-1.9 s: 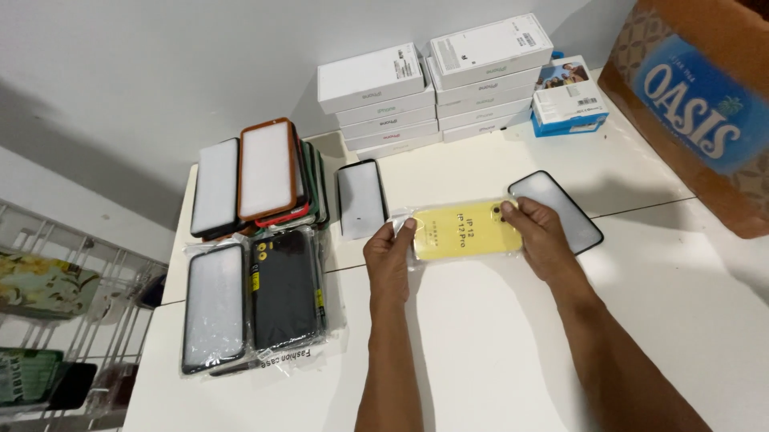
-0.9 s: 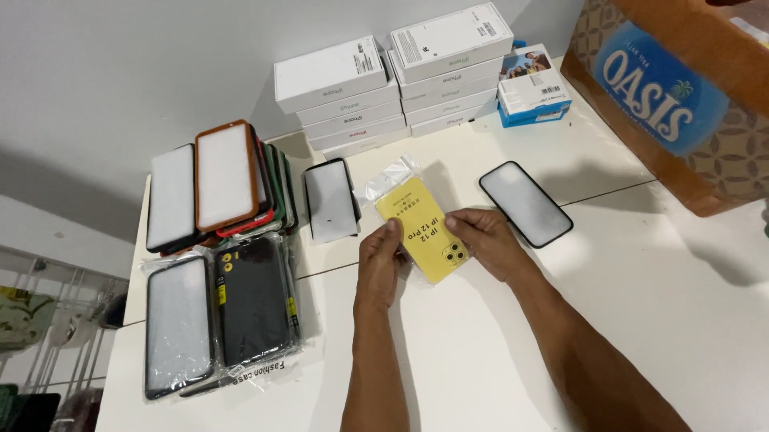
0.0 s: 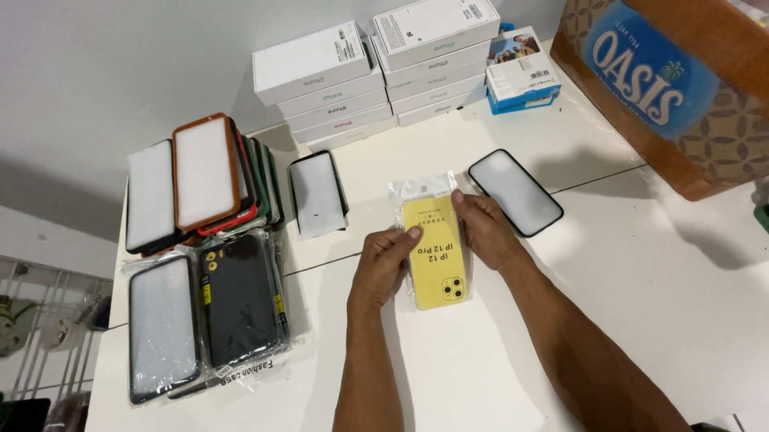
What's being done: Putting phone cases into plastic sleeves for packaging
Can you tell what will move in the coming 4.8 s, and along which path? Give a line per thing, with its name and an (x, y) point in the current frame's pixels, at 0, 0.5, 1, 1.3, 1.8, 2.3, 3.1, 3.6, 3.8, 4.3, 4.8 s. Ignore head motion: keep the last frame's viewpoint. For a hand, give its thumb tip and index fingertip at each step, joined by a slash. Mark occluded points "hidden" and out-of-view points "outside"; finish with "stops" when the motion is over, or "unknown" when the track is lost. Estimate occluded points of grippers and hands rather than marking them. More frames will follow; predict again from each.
phone case with yellow insert in plastic sleeve: (434, 250) (439, 266) (437, 269) (428, 260) (419, 250) (393, 239) (400, 200) (427, 177) (430, 200) (439, 295) (427, 271)
left hand: (435, 223)/(435, 245) (407, 218)/(410, 233) (411, 216)/(411, 234) (397, 209)/(402, 223) (417, 220)/(410, 215) (383, 212)/(377, 213) (413, 228)/(402, 208) (415, 232)/(390, 197) (385, 230)/(366, 204) (411, 245)/(405, 219) (422, 234)/(407, 214)
right hand: (444, 188)/(433, 214) (432, 205)/(434, 232) (440, 194)/(442, 232) (427, 212)/(423, 223) (439, 208)/(436, 210) (425, 242)/(420, 234) (420, 224)/(422, 216) (433, 207)/(441, 199) (470, 177)/(453, 181) (480, 212)/(453, 218) (428, 216)/(427, 219)

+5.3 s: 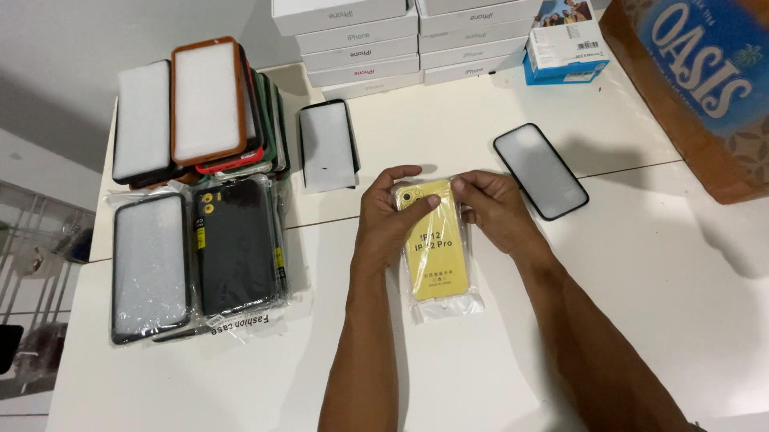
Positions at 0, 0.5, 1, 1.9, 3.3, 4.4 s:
phone case with yellow insert in plastic sleeve: (434, 244) (438, 184) (437, 148) (429, 145) (443, 176) (423, 194)
left hand: (441, 203)/(422, 172) (436, 185)/(428, 176) (434, 202)/(416, 171) (441, 208)/(421, 170) (426, 172)/(434, 191) (420, 172)/(420, 188)
right hand: (446, 179)/(440, 188) (445, 183)/(452, 182) (441, 192)/(450, 186) (446, 195)/(450, 188) (458, 164)/(441, 196) (435, 193)/(457, 150)

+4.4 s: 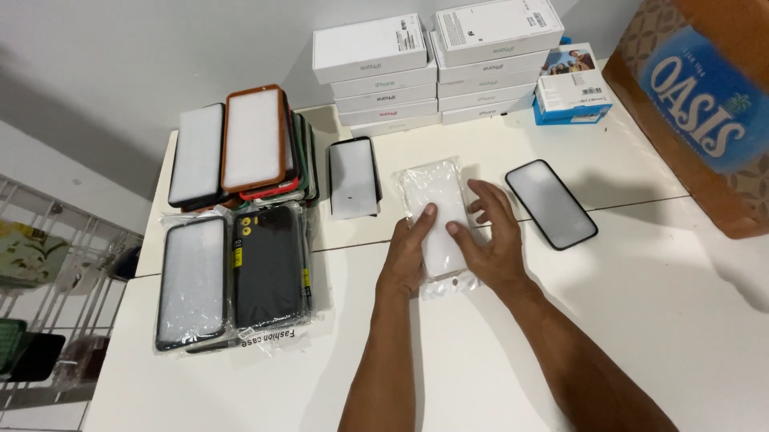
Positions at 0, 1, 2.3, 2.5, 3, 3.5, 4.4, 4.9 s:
phone case with yellow insert in plastic sleeve: (440, 223) (457, 236) (449, 210) (452, 214) (459, 242) (467, 245) (463, 253) (456, 263)
left hand: (437, 203)/(437, 218) (436, 213)/(444, 219) (441, 221)/(439, 206) (450, 241)/(445, 213) (439, 212)/(435, 209) (440, 222)/(442, 215) (451, 218)/(445, 219) (440, 215)/(445, 224)
right hand: (450, 223)/(471, 184) (458, 216)/(460, 215) (451, 226)/(454, 215) (468, 210)/(460, 216) (466, 216)/(466, 215) (477, 215)/(471, 218) (472, 208)/(476, 196) (470, 208)/(465, 203)

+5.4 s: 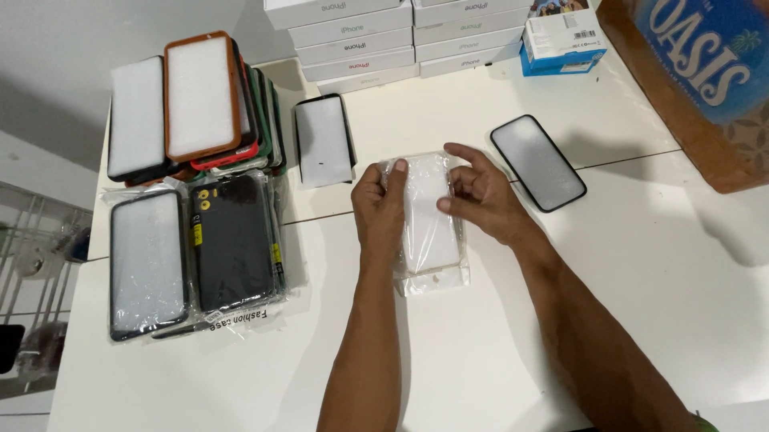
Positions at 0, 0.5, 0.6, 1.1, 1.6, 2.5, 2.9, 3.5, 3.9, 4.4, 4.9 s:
phone case with yellow insert in plastic sleeve: (429, 220) (434, 191) (434, 190) (436, 167) (434, 160) (448, 177) (453, 147) (392, 147) (276, 210) (223, 247) (232, 240)
dark-rimmed phone case in plastic sleeve: (148, 264) (148, 264) (148, 264) (148, 264) (148, 264) (148, 264) (148, 264) (148, 264) (148, 264) (148, 264) (171, 243)
left hand: (396, 167)/(401, 181) (436, 185)/(425, 172) (432, 183)/(423, 168) (429, 182)/(418, 164) (428, 182)/(422, 165) (428, 186)/(420, 177) (400, 182)/(409, 160) (373, 179)/(365, 169) (261, 237)/(253, 226) (174, 270)/(164, 256) (169, 245)/(141, 244)
right hand: (438, 206)/(446, 149) (451, 168)/(454, 155) (455, 164)/(455, 153) (446, 167)/(445, 159) (466, 157)/(455, 155) (484, 157)/(495, 113) (458, 171)/(457, 171) (412, 176)/(416, 146) (319, 225)/(317, 208) (276, 247)/(269, 237) (252, 255)/(257, 229)

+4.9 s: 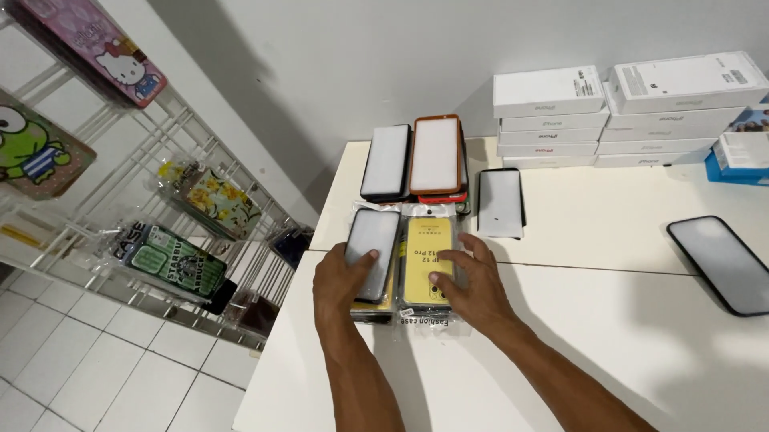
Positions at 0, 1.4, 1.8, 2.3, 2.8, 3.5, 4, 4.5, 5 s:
phone case with yellow insert in plastic sleeve: (429, 260) (429, 261) (434, 262) (447, 255) stops
dark-rimmed phone case in plastic sleeve: (371, 253) (378, 255) (383, 250) (424, 241) stops
left hand: (377, 253)/(349, 248) (379, 257)/(355, 242) (375, 249)/(364, 231) (606, 262)/(608, 263) outside outside outside outside outside
right hand: (434, 278)/(439, 259) (403, 304)/(432, 248) (457, 264)/(455, 242) (621, 274)/(611, 268) outside outside outside outside outside

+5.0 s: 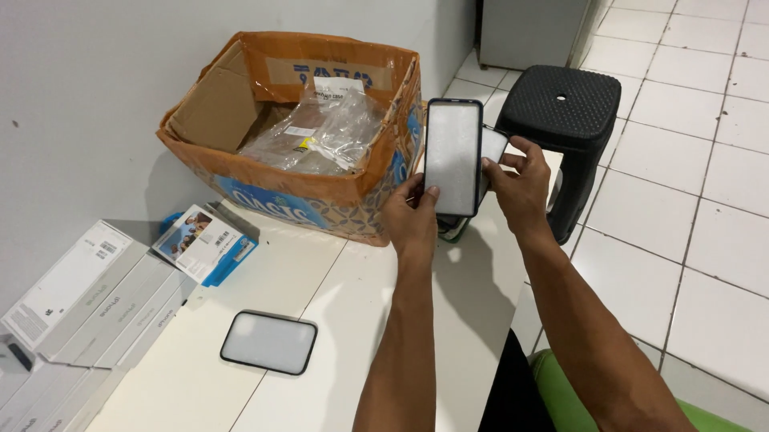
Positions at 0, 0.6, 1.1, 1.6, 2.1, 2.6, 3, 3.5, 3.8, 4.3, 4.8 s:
navy-rimmed phone case with white insert: (490, 150) (461, 166) (410, 223) (281, 357) outside outside outside outside outside outside outside
left hand: (435, 189)/(421, 176) (436, 197)/(426, 183) (386, 221)/(395, 231) (259, 362)/(251, 350) outside outside outside outside (215, 414)/(201, 407) (263, 201)/(260, 193) (336, 135)/(331, 136)
right hand: (484, 160)/(513, 139) (473, 163)/(471, 164) (434, 215)/(423, 208) (306, 335)/(301, 315) (241, 421)/(238, 402) (233, 427)/(221, 384) (235, 427)/(221, 387) (231, 427)/(221, 396) (229, 404)/(221, 403) (300, 181)/(295, 182) (361, 119)/(352, 114)

